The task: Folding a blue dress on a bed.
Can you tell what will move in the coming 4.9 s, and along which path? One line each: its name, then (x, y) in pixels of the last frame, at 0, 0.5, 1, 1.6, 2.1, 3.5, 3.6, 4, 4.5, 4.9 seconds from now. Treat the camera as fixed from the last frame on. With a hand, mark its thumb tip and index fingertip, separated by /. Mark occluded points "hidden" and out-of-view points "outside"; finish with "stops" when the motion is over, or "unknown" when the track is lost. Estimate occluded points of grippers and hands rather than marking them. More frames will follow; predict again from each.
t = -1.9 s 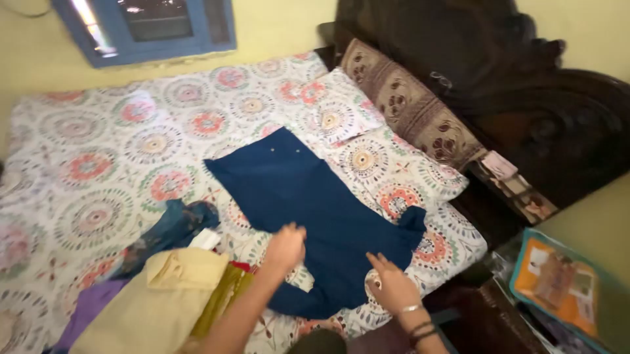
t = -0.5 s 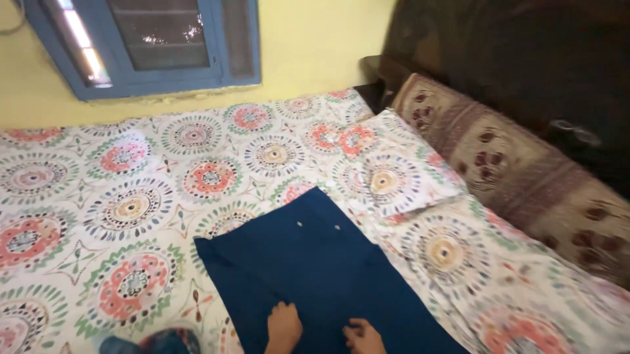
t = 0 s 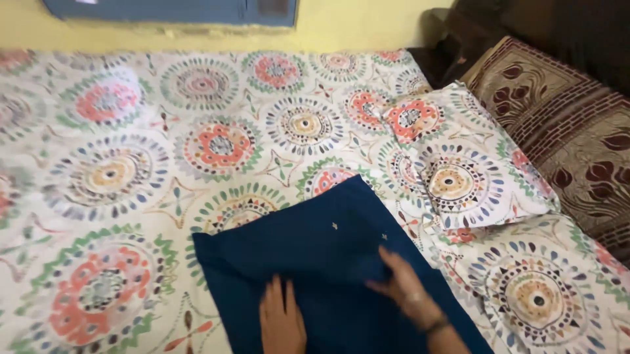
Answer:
dark blue dress: (335, 295) (333, 285) (339, 284) (344, 278) (349, 276) (370, 349) (377, 350) outside outside outside
left hand: (293, 305)/(287, 280) (289, 231)/(280, 223) (280, 225)/(266, 223) (239, 233)/(233, 217) (227, 227)/(211, 226) (396, 297)/(398, 293) (422, 296)/(426, 292) (429, 296)/(433, 288) outside (326, 318)/(338, 297)
right hand: (384, 251)/(375, 251) (372, 193)/(376, 184) (348, 187)/(346, 175) (360, 178)/(363, 169) (363, 170)/(367, 170) outside outside outside outside outside

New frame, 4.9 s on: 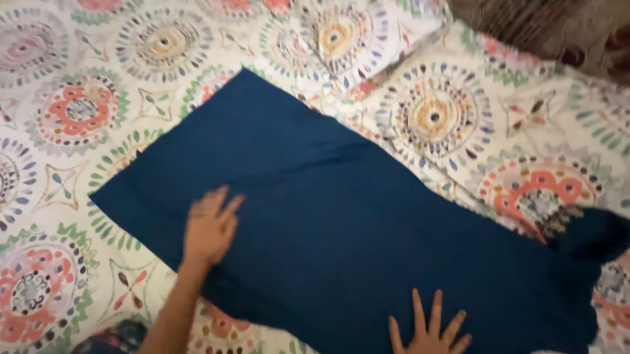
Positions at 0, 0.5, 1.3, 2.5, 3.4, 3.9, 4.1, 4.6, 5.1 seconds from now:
dark blue dress: (345, 246) (297, 194) (244, 164) (252, 176) (318, 228) (318, 245) (334, 248) (331, 248) (339, 240)
left hand: (234, 217)/(239, 195) (212, 196)/(200, 178) (159, 122)/(164, 109) (242, 167)/(224, 154) (332, 267)/(319, 239) (349, 343)/(353, 304) outside (333, 348)/(340, 340) (334, 311)/(346, 300)
right hand: (392, 316)/(416, 287) (258, 252)/(234, 236) (221, 142)/(193, 126) (254, 174)/(243, 153) (416, 279)/(426, 247) outside outside outside outside

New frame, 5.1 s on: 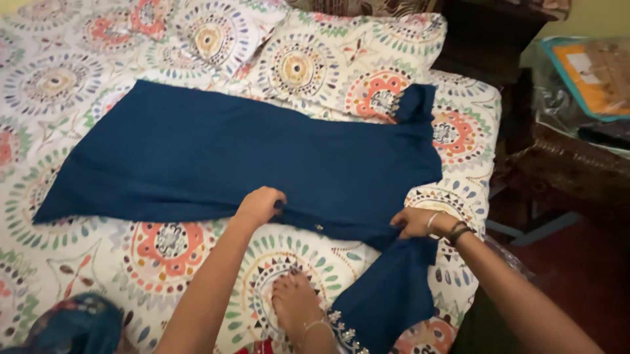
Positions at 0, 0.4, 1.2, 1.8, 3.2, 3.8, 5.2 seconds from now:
dark blue dress: (261, 162) (248, 157) (262, 155) (264, 153) (263, 151) (237, 146) (240, 128)
left hand: (277, 214)/(283, 203) (279, 205)/(282, 189) (332, 200)/(334, 199) (371, 213)/(366, 206) (307, 187)/(305, 184) (76, 202)/(44, 208) (91, 114)/(88, 116)
right hand: (400, 238)/(392, 224) (390, 222)/(392, 213) (430, 190)/(423, 195) (410, 229)/(429, 233) (328, 204)/(328, 198) (218, 199)/(212, 185) (230, 144)/(230, 141)

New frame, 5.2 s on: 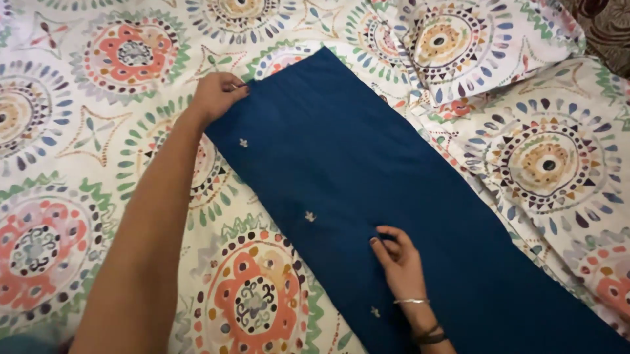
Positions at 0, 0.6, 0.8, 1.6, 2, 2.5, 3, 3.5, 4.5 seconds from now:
dark blue dress: (399, 226) (399, 231) (397, 239) (408, 250) (391, 260) (396, 278) (407, 295) (430, 306) (434, 322)
left hand: (247, 92)/(243, 88) (223, 110)/(216, 107) (219, 113)/(208, 109) (271, 136)/(263, 104) (323, 242)/(336, 215) outside outside outside outside
right hand: (374, 243)/(375, 233) (391, 291)/(393, 287) (411, 308)/(408, 302) (364, 333)/(366, 292) (362, 348)/(365, 309) outside outside outside outside

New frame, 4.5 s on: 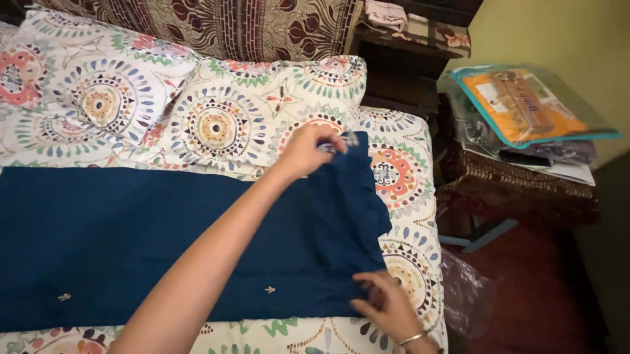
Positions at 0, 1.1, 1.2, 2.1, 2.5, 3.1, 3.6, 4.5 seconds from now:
dark blue dress: (177, 246) (184, 240) (183, 242) (179, 241) (183, 234) (173, 260) (168, 264) (178, 256)
left hand: (329, 160)/(342, 150) (231, 269)/(214, 273) (228, 269)/(214, 272) (216, 252)/(222, 232) (224, 202)/(239, 175) (218, 233)/(220, 226) (211, 267)/(217, 250) (17, 193)/(7, 181)
right hand: (364, 305)/(359, 280) (385, 278)/(372, 283) (388, 280)/(370, 287) (297, 240)/(290, 224) (317, 196)/(301, 172) (344, 226)/(336, 218) (325, 271)/(323, 249) (205, 260)/(195, 241)

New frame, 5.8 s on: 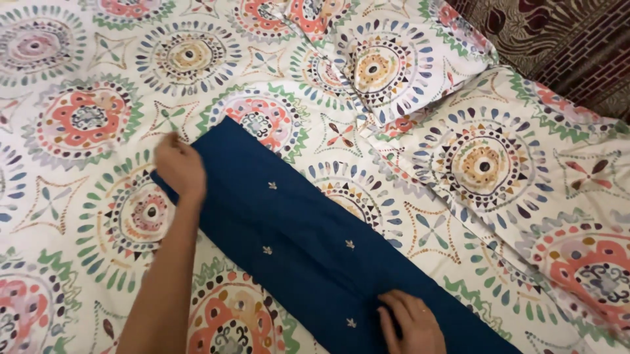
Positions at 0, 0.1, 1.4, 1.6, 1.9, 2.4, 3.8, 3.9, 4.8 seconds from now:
dark blue dress: (349, 285) (346, 285) (291, 222) (291, 219) (292, 218) (292, 220) (301, 224) stops
left hand: (185, 142)/(183, 136) (258, 176)/(262, 159) (199, 158)/(199, 137) (202, 158)/(201, 137) (202, 158)/(203, 137) (202, 156)/(203, 136) (245, 136)/(251, 136) (219, 123)/(223, 104) (275, 152)/(280, 131)
right hand: (383, 310)/(383, 294) (378, 290)/(369, 269) (222, 161)/(213, 150) (225, 160)/(212, 150) (226, 160)/(218, 151) (228, 161)/(225, 153) (321, 231)/(310, 201) stops

